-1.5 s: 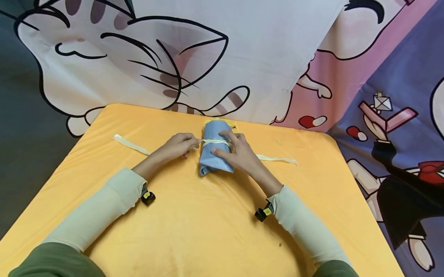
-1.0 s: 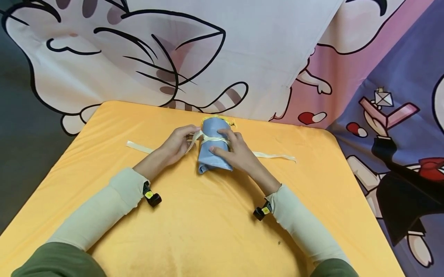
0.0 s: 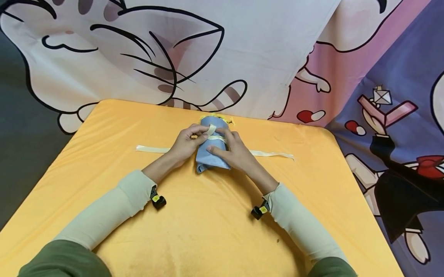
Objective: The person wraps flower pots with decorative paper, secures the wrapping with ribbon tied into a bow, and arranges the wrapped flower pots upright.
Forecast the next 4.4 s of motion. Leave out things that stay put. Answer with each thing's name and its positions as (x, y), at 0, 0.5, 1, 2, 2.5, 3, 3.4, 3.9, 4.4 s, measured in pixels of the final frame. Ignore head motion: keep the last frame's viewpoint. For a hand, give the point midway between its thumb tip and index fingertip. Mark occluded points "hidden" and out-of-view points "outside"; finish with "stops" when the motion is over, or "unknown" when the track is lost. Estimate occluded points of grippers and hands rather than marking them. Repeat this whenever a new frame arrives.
left hand: (208, 131) (207, 133) (208, 134) (209, 135) (211, 134) (207, 133) (204, 132) (202, 125) (168, 113)
right hand: (210, 138) (215, 135) (271, 157) (209, 109) (212, 130) (209, 137) (210, 137) stops

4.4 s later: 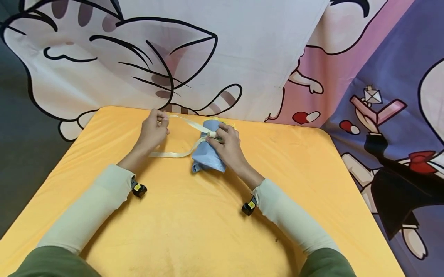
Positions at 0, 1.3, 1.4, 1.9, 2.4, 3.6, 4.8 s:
left hand: (165, 117) (185, 135) (186, 135) (194, 146) (214, 168) unknown

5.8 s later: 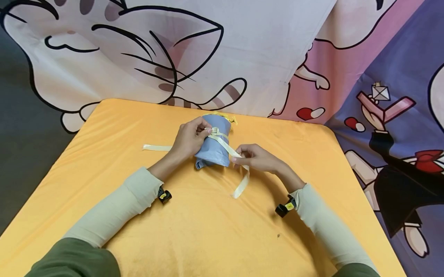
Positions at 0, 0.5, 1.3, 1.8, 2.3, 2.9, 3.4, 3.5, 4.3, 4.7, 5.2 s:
left hand: (210, 129) (211, 129) (210, 130) (209, 130) (210, 130) (209, 132) (207, 131) (205, 129) (200, 133) (196, 134) (192, 136)
right hand: (234, 160) (244, 151) (218, 134) (213, 130) (214, 128) (216, 127) (228, 127) (231, 130) (237, 140) stops

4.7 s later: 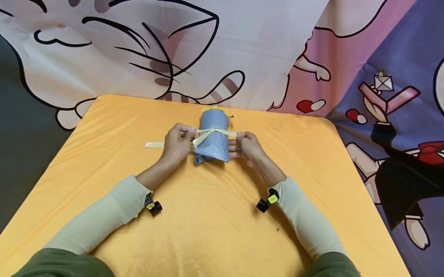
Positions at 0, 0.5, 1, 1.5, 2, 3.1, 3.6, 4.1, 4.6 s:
yellow flower pot wrapped in blue paper: (213, 136) (213, 136) (213, 136) (212, 138) (214, 137) (214, 114) (214, 121) stops
cream ribbon: (211, 131) (209, 132) (209, 131) (209, 130) (210, 131) (215, 132) (216, 142) stops
left hand: (193, 130) (189, 132) (190, 131) (192, 134) (200, 133) (204, 118) (204, 127) stops
right hand: (235, 135) (235, 136) (236, 133) (228, 128) (217, 140) (217, 120) (221, 129) (217, 130) (217, 132)

